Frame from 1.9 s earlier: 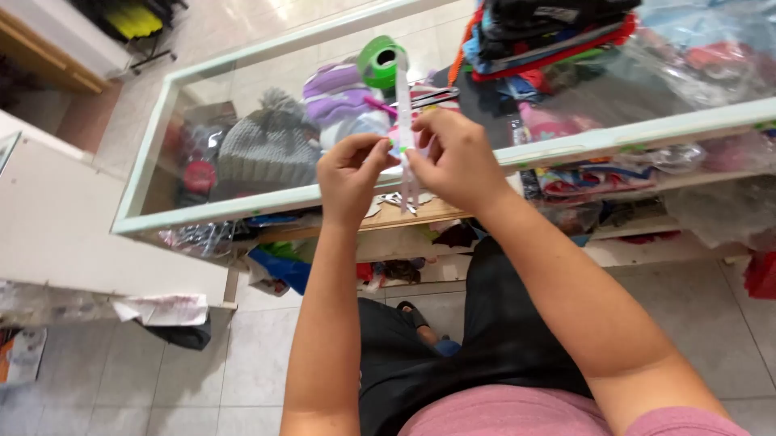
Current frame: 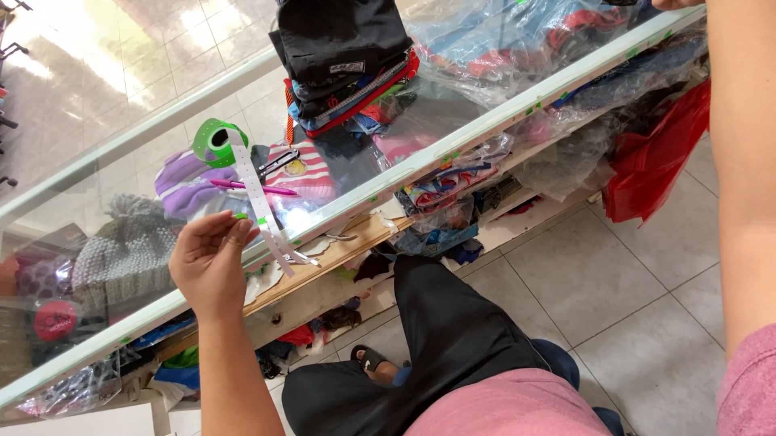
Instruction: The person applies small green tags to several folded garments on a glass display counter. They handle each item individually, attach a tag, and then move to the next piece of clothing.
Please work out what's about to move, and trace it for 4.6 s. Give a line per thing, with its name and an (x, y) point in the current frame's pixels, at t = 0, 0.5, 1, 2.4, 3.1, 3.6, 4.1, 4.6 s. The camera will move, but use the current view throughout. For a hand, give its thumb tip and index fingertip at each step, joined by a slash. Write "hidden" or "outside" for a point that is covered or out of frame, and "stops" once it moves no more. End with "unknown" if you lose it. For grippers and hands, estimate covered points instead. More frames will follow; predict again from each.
small green sticker tag: (240, 216) (240, 218) (239, 221) (308, 278) (359, 337) stops
left hand: (247, 221)/(228, 215) (247, 225)/(228, 218) (247, 230)/(229, 221) (309, 281)/(300, 276) (360, 344)/(357, 331) stops

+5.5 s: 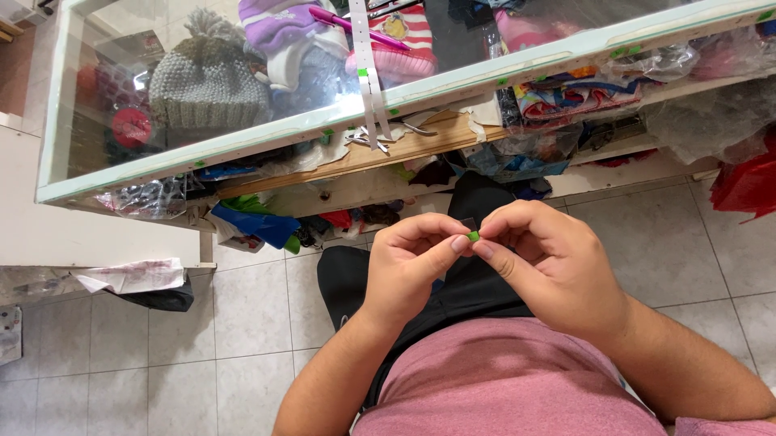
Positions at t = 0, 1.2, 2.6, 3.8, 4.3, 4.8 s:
small green sticker tag: (474, 236) (490, 190) outside outside outside outside
left hand: (470, 240)/(466, 229) (464, 193)/(440, 191) outside outside outside outside
right hand: (483, 245)/(487, 237) (498, 189)/(492, 189) outside outside outside outside

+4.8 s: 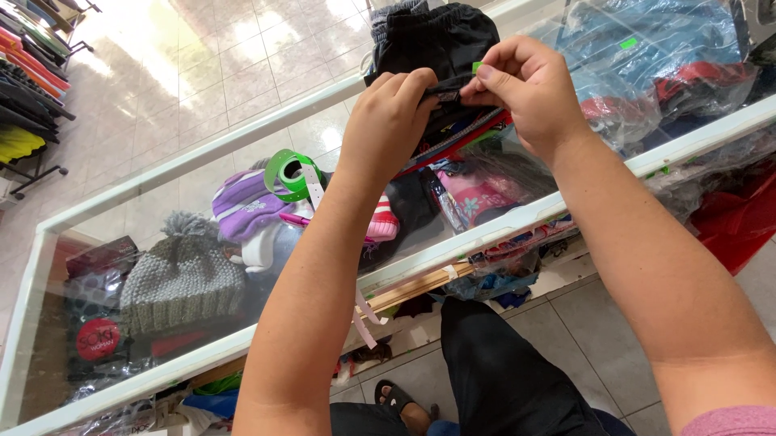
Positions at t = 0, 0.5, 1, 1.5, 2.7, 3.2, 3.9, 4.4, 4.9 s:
small green sticker tag: (477, 68) (459, 92) (454, 88) (448, 93) hidden (443, 91) (439, 87) (439, 83) (439, 80)
left hand: (432, 98)/(430, 85) (422, 93)/(430, 91) (426, 86)/(434, 90) (423, 92)/(433, 94) (426, 95)/(434, 90) (421, 95)/(426, 91) (422, 94)/(424, 86) (419, 97)/(425, 88) (424, 92)/(413, 82)
right hand: (478, 68)/(480, 69) (461, 93)/(463, 92) (456, 92)/(460, 91) (448, 99)/(452, 96) (447, 94)/(445, 88) (446, 95)/(436, 78) (438, 97)/(429, 75) (433, 90)/(433, 81) (450, 93)/(440, 70)

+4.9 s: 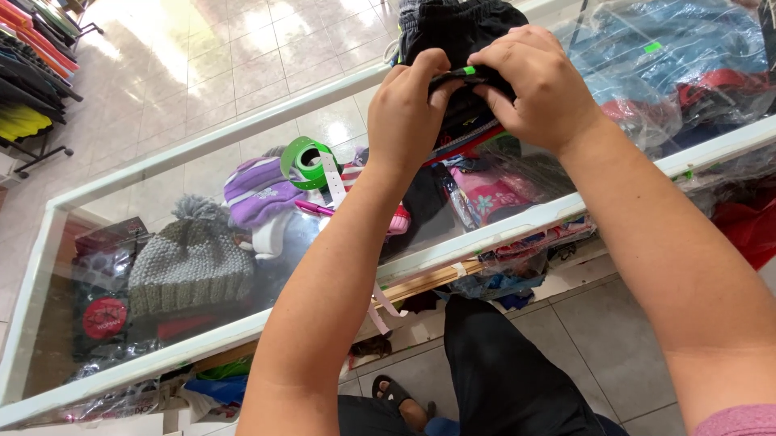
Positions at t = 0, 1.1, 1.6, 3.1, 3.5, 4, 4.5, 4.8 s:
small green sticker tag: (469, 70) (467, 73) (469, 79) (472, 88) (471, 87) (468, 92) (464, 89) (458, 89)
left hand: (453, 83)/(443, 71) (463, 77)/(457, 81) (461, 82)/(440, 100) (466, 82)/(465, 82) (463, 89)/(456, 87) (455, 90)/(450, 94) (437, 72)/(439, 71) (409, 74)/(423, 83)
right hand: (479, 84)/(472, 60) (479, 74)/(469, 68) (485, 76)/(470, 76) (484, 83)/(476, 76) (473, 80)/(475, 81) (477, 78)/(464, 81) (510, 68)/(497, 45) (527, 62)/(508, 37)

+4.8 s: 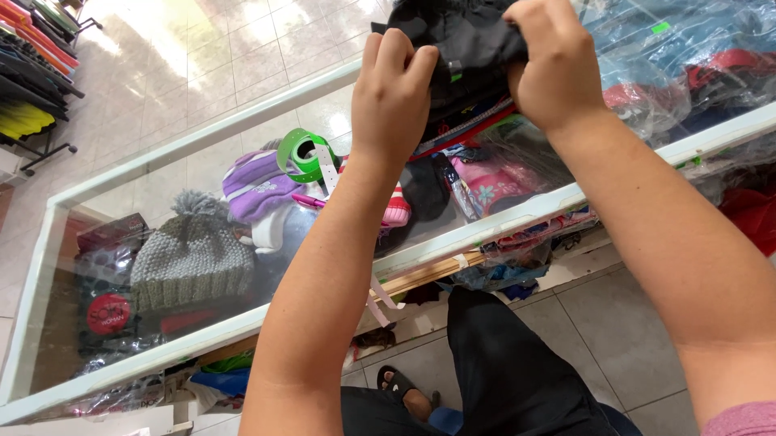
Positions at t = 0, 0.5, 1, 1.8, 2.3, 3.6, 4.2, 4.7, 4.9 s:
green label roll with white backing strip: (310, 160) (310, 160) (310, 160) (310, 160) (310, 160) (310, 160) (310, 160) (310, 160) (296, 173)
small green sticker tag: (456, 76) (471, 85) (464, 67) (462, 88) hidden hidden hidden hidden hidden
folded black shorts: (463, 39) (469, 43) (469, 39) (453, 44) (487, 19) (464, 36) (430, 91) (347, 108) (347, 108)
left hand: (404, 62)/(419, 70) (431, 89)/(447, 63) (423, 54)/(437, 32) (425, 70)/(440, 70) (434, 67)/(445, 68) (437, 73)/(439, 77) (310, 112)/(301, 143) (338, 288)/(321, 242) (334, 284)/(318, 262)
right hand: (527, 47)/(508, 20) (527, 61)/(514, 46) (531, 45)/(507, 22) (504, 76)/(480, 49) (469, 91)/(462, 60) (468, 86)/(453, 89) (469, 106)/(450, 72) (377, 180)/(368, 164) (307, 251)/(314, 233)

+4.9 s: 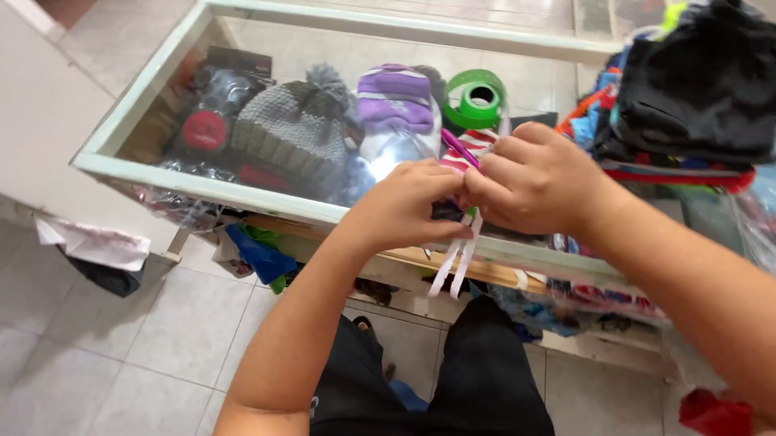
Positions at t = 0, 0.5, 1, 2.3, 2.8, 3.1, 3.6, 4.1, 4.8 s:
green label roll with white backing strip: (477, 111) (495, 114) (484, 117) (471, 110) stops
small green sticker tag: (467, 219) (468, 184) (464, 175) (458, 172) (461, 174) (461, 173) (463, 173) stops
left hand: (471, 236)/(470, 207) (468, 193)/(480, 163) (467, 184)/(474, 164) (467, 181)/(463, 165) (466, 181)/(464, 168) (464, 183)/(464, 166) (463, 177)/(464, 164) (464, 178)/(462, 170) (462, 181)/(462, 174)
right hand: (471, 192)/(484, 179) (486, 181)/(472, 139) (476, 186)/(467, 157) (471, 180)/(472, 165) (476, 179)/(477, 162) (471, 182)/(471, 159) (468, 181)/(470, 164) (468, 181)/(470, 166) (473, 179)/(471, 171)

